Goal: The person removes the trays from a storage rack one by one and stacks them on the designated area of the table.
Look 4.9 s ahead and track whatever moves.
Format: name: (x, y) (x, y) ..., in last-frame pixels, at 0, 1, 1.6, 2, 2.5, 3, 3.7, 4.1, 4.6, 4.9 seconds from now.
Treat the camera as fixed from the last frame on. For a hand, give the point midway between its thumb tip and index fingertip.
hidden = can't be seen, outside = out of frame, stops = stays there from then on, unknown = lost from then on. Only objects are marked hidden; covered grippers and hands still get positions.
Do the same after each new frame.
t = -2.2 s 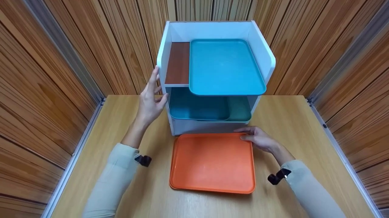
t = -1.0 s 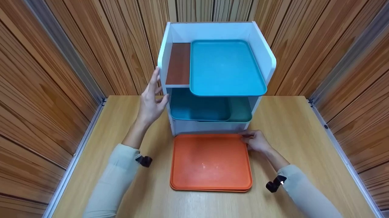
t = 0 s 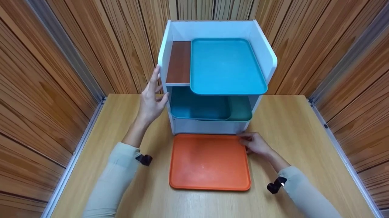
teal blue tray: (225, 65) (225, 65) (225, 65) (225, 65) (225, 65) (225, 65) (226, 68) (228, 71) (229, 73) (229, 79)
right hand: (241, 139) (249, 129) (261, 114) (271, 98) (269, 87) (266, 82) (268, 85) (268, 86) (272, 89) (275, 92)

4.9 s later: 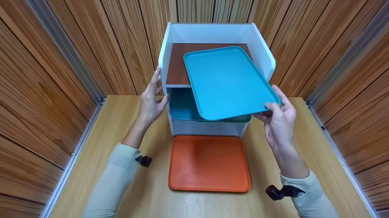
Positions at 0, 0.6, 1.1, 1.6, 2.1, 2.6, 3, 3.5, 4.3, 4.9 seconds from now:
teal blue tray: (229, 81) (230, 90) (234, 99) (238, 105) (242, 116) (241, 129) (235, 143) (228, 155) (224, 171) (222, 171)
right hand: (274, 94) (280, 98) (286, 99) (291, 102) (292, 108) (288, 114) (280, 119) (270, 126) (259, 138) (254, 140)

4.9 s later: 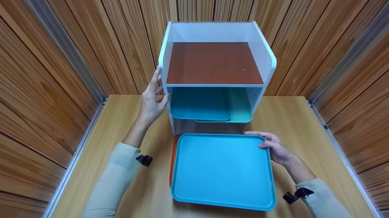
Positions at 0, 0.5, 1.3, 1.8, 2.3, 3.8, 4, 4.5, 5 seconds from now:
teal blue tray: (223, 170) (220, 165) (214, 163) (213, 160) stops
right hand: (255, 139) (250, 137) (243, 135) (243, 133) (244, 135) (240, 135) (242, 135) (244, 137) (247, 133)

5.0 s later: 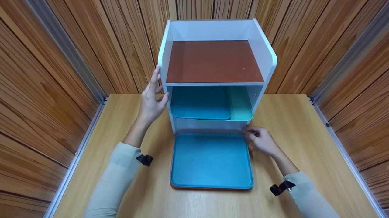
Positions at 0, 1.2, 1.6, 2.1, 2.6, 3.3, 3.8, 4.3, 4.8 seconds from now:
teal blue tray: (200, 102) (200, 102) (200, 102) (200, 102) (202, 101) (201, 101) (205, 102) (210, 105) (214, 108)
right hand: (247, 132) (254, 112) (246, 105) (237, 104) (240, 99) (232, 102) (237, 103) (246, 108) (254, 110)

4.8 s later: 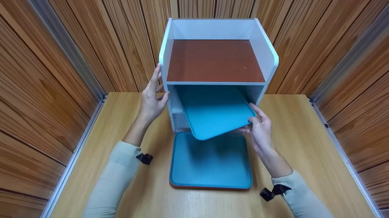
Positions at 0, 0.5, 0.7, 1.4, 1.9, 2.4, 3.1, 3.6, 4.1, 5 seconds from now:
teal blue tray: (215, 107) (217, 111) (219, 116) (223, 137) (224, 149) (227, 166) (225, 164) (221, 159) (218, 158) (213, 158)
right hand: (254, 110) (260, 114) (264, 116) (268, 122) (266, 128) (262, 134) (256, 135) (251, 132) (246, 132) (244, 132)

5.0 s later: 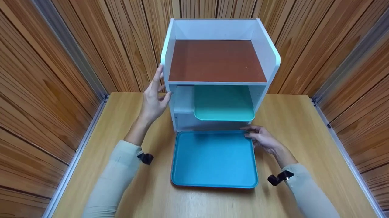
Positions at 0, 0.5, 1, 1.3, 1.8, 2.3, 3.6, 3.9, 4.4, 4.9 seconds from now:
right hand: (246, 132) (247, 133) (247, 136) (247, 136) (248, 137) (256, 126) (260, 115) (257, 113) (255, 115) (254, 116)

